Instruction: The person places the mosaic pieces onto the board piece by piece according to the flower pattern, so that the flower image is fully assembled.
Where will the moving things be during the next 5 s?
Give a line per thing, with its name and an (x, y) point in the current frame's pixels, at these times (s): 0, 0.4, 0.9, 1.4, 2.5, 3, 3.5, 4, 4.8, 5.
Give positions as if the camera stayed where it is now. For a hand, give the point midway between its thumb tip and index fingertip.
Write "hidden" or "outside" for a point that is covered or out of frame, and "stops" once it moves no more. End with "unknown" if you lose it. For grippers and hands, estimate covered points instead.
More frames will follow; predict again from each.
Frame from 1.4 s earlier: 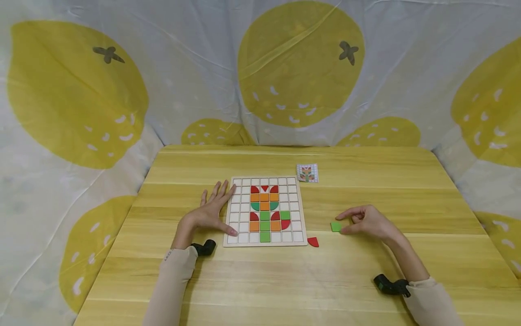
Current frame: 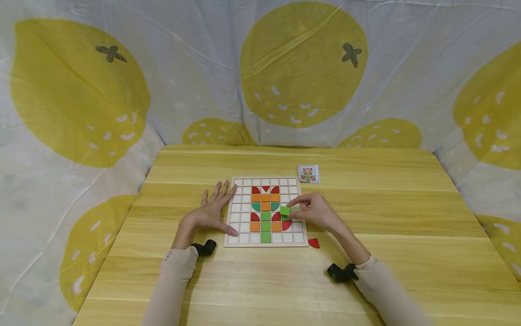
green square mosaic tile: (285, 211) (258, 214) (248, 217) stops
red quarter-circle mosaic tile: (314, 243) (314, 243) (314, 243) (314, 243) (314, 243) (314, 243) (314, 243) (315, 234) (301, 215) (280, 216)
right hand: (283, 214) (255, 216) (244, 219) (241, 219) (263, 213) (298, 219) (313, 238) (312, 238) (297, 218) (278, 219)

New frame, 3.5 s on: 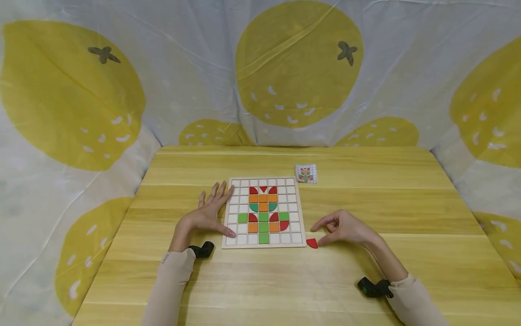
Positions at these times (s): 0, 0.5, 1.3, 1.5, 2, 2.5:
red quarter-circle mosaic tile: (312, 243) (313, 234) (299, 215) (278, 217) (245, 229) (244, 228)
right hand: (311, 239) (310, 238) (295, 218) (276, 220) (242, 231) (239, 230)

